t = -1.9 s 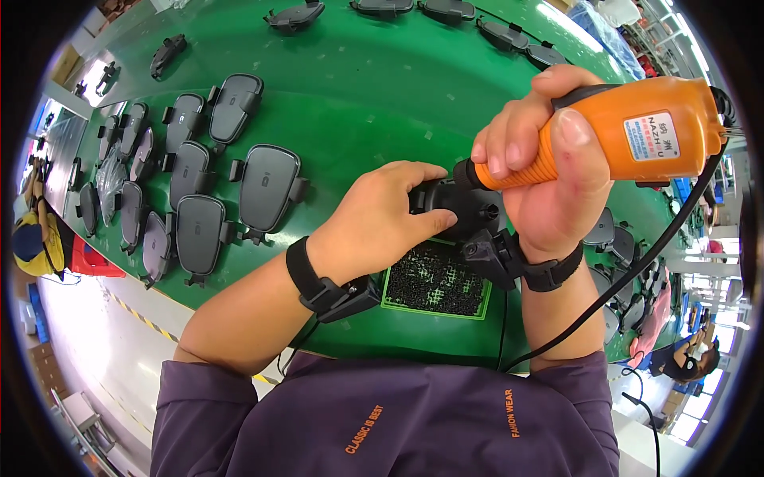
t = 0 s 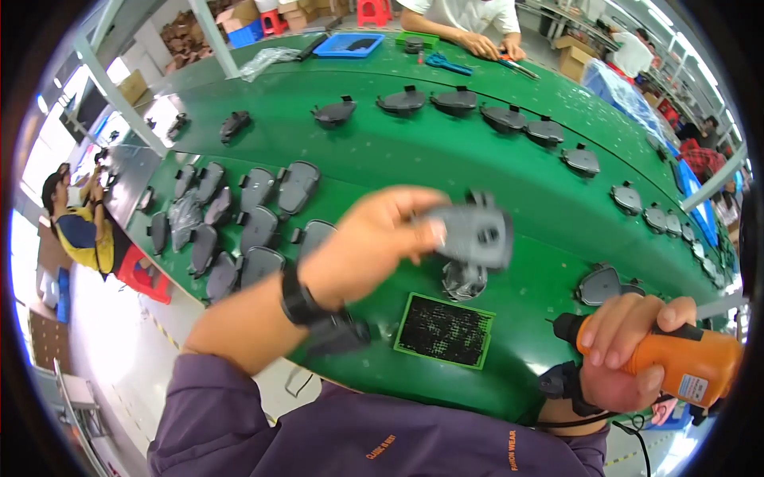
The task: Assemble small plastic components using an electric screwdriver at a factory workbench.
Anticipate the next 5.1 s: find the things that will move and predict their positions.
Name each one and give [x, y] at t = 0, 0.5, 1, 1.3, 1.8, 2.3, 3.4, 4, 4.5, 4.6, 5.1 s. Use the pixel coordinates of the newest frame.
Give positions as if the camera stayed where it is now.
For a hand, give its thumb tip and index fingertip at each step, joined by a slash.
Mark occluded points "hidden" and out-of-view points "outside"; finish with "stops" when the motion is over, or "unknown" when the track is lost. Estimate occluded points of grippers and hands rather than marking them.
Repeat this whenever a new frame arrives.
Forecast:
orange electric screwdriver: [657, 352] [660, 319] [631, 301] [632, 306] [651, 348] [664, 336] [642, 339] [633, 335] [646, 356] [643, 331] [683, 341]
black plastic phone holder: [468, 235] [270, 116] [251, 128] stops
black plastic phone holder: [334, 113] [334, 113] [333, 104] [336, 112] [362, 214] stops
black plastic phone holder: [401, 101] [401, 101] [401, 101] [401, 101] [401, 101] [387, 95] [180, 169] [170, 247] [173, 219] [171, 222] [157, 239]
left hand: [441, 230]/[449, 208] [261, 113]/[257, 124] [317, 117]/[335, 86] [346, 128]/[366, 111] [380, 234]/[379, 190] [369, 105]/[381, 73] [176, 200]/[187, 149] [181, 259]/[163, 243] [176, 225]/[167, 220] [152, 223]/[146, 213] [420, 100]/[424, 76]
right hand: [648, 384]/[666, 309] [640, 338]/[649, 286] [615, 308]/[624, 271] [621, 322]/[633, 275] [629, 355]/[644, 295] [627, 367]/[656, 296] [641, 344]/[652, 288] [632, 329]/[637, 283] [632, 359]/[649, 298] [625, 343]/[635, 274] [675, 351]/[686, 283]

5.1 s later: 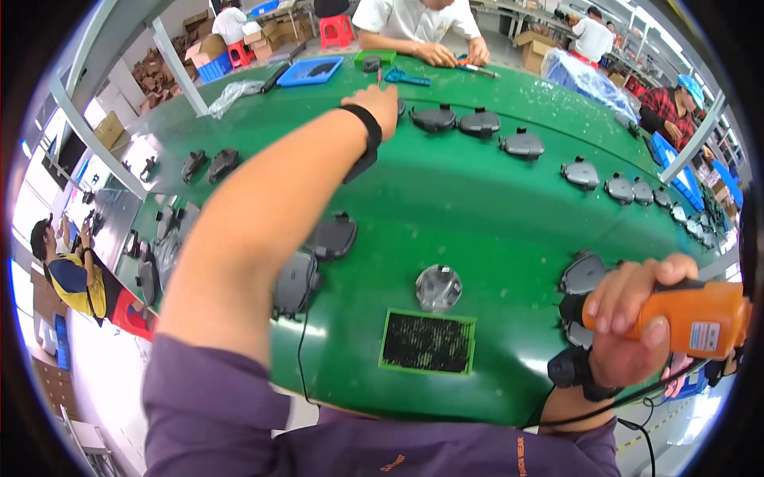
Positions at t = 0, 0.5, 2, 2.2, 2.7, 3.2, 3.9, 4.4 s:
orange electric screwdriver: [668, 317] [653, 272] [649, 317] [640, 316] [633, 285] [611, 279] [545, 298] [532, 299]
black plastic phone holder: [398, 110] [399, 109] [450, 286] stops
left hand: [385, 120]/[389, 96] [380, 120]/[385, 92] [439, 276]/[443, 248] [422, 327]/[421, 311] [422, 354]/[421, 348] [442, 337]/[440, 329] [444, 333]/[462, 281] [441, 324]/[463, 282]
right hand: [659, 329]/[665, 256] [624, 295]/[648, 249] [657, 325]/[654, 246] [659, 320]/[647, 240] [551, 316]/[569, 241] [574, 311]/[560, 243] [577, 356]/[554, 261] [548, 348]/[532, 255]

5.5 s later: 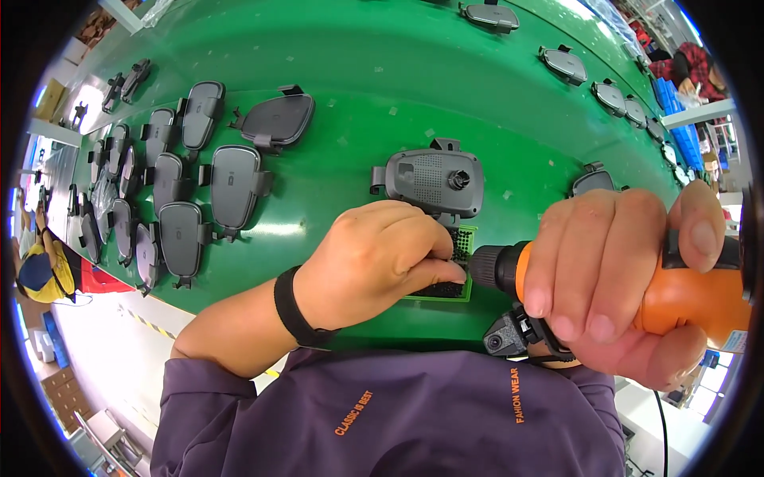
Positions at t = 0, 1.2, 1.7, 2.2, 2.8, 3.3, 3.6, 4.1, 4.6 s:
orange electric screwdriver: [639, 284] [639, 131] [617, 115] [604, 117] [662, 189] [652, 242] [618, 195] [553, 158] [492, 179]
left hand: [449, 276]/[435, 255] [412, 193]/[419, 182] [409, 205]/[418, 193] [413, 206]/[421, 196] [421, 213]/[424, 201] [424, 216]/[422, 200] [422, 224]/[425, 176] [414, 213]/[418, 145] [415, 205]/[422, 149]
right hand: [676, 322]/[665, 185] [616, 105]/[582, 60] [574, 88]/[553, 71] [561, 97]/[548, 93] [656, 231]/[602, 106] [648, 330]/[610, 141] [658, 279]/[597, 92] [562, 173]/[481, 62] [468, 206]/[457, 130]

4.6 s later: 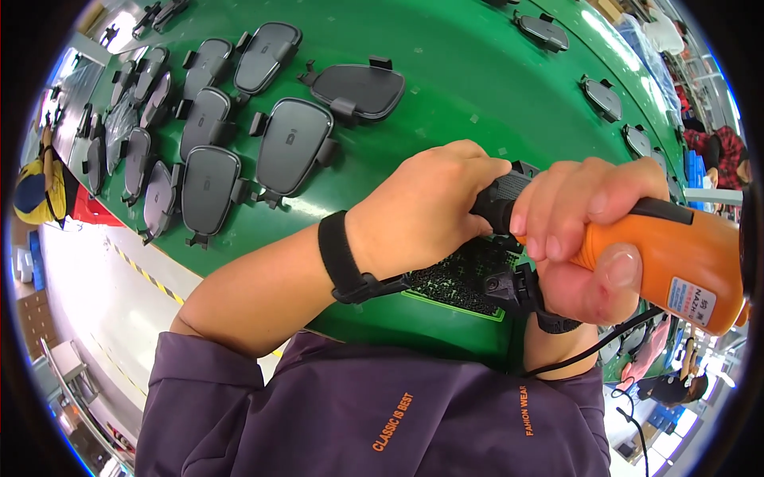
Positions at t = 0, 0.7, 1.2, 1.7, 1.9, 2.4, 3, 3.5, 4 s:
orange electric screwdriver: [633, 247] [687, 315] [692, 344] [686, 341] [684, 343] [669, 341] [684, 324] [676, 274] [665, 276]
left hand: [481, 219]/[503, 168] [460, 298]/[481, 280] [472, 299]/[477, 288] [491, 280]/[513, 257] [496, 290]/[526, 249] [488, 285]/[537, 246] [502, 269]/[554, 243] [471, 225]/[504, 204] [475, 222]/[506, 203]
right hand: [624, 265]/[603, 189] [693, 365]/[715, 262] [676, 368]/[696, 280] [682, 393]/[715, 298] [669, 403]/[711, 310] [663, 407]/[705, 319] [670, 366]/[695, 259] [679, 266]/[661, 200] [658, 276]/[643, 238]

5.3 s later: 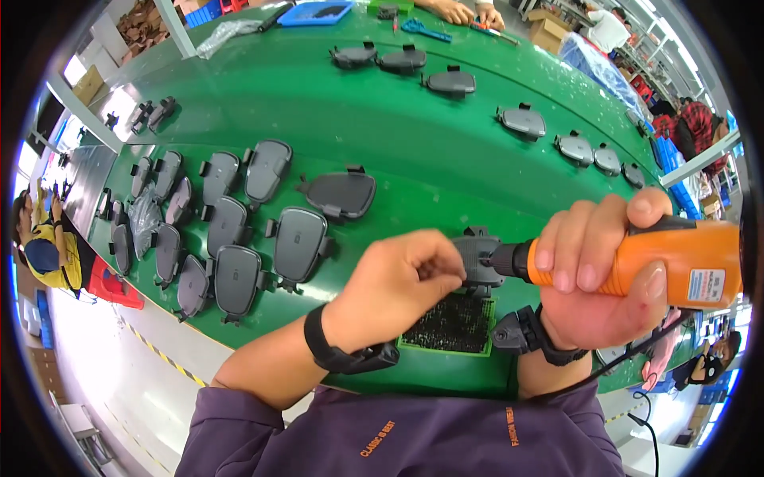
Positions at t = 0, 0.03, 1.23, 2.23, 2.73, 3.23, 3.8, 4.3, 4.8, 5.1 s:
orange electric screwdriver: [627, 262] [617, 257] [561, 253] [504, 226] [507, 207] [513, 203] [551, 204] [706, 347] [635, 262] [696, 284]
black plastic phone holder: [470, 259] [470, 259] [470, 259] [470, 259] [459, 258] [456, 259] [458, 259] [484, 283] [199, 101] [238, 108]
left hand: [453, 287]/[458, 265] [454, 280]/[459, 254] [451, 277]/[466, 226] [444, 254]/[443, 235] [455, 272]/[440, 236] [452, 275]/[442, 244] [453, 273]/[446, 239] [460, 269]/[456, 229] [211, 81]/[217, 73] [236, 98]/[228, 94]
right hand: [662, 275]/[629, 193] [665, 275]/[631, 192] [629, 298]/[590, 206] [600, 215]/[553, 153] [541, 193]/[509, 153] [497, 197]/[494, 171] [516, 214]/[513, 184] [672, 352]/[668, 285] [617, 292]/[627, 234] [662, 294]/[661, 250]

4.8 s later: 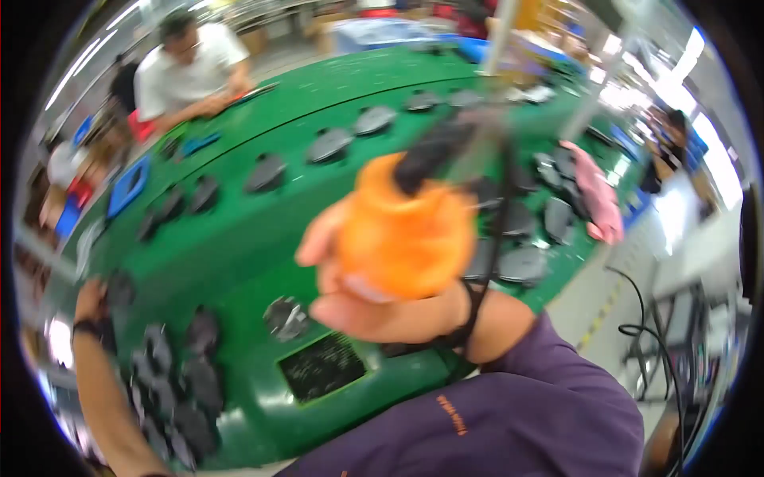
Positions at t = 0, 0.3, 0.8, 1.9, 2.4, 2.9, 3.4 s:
orange electric screwdriver: [400, 233] [358, 253] [334, 221] [313, 454] stops
black plastic phone holder: [118, 290] [148, 277] hidden hidden hidden [137, 286] [137, 286]
black plastic phone holder: [149, 225] [149, 225] [152, 208] [453, 202] [610, 251] [599, 225] [602, 240]
left hand: [117, 269]/[118, 259] [142, 269]/[137, 268] [180, 211]/[162, 197] [339, 162]/[354, 144] [234, 222]/[242, 214] [141, 223]/[139, 204] [188, 201]/[183, 178]
right hand: [331, 301]/[340, 232] [406, 259]/[412, 200] [403, 235]/[413, 191] [394, 189]/[414, 123] [607, 263]/[619, 241] [602, 237]/[608, 213] [543, 311]/[547, 293]

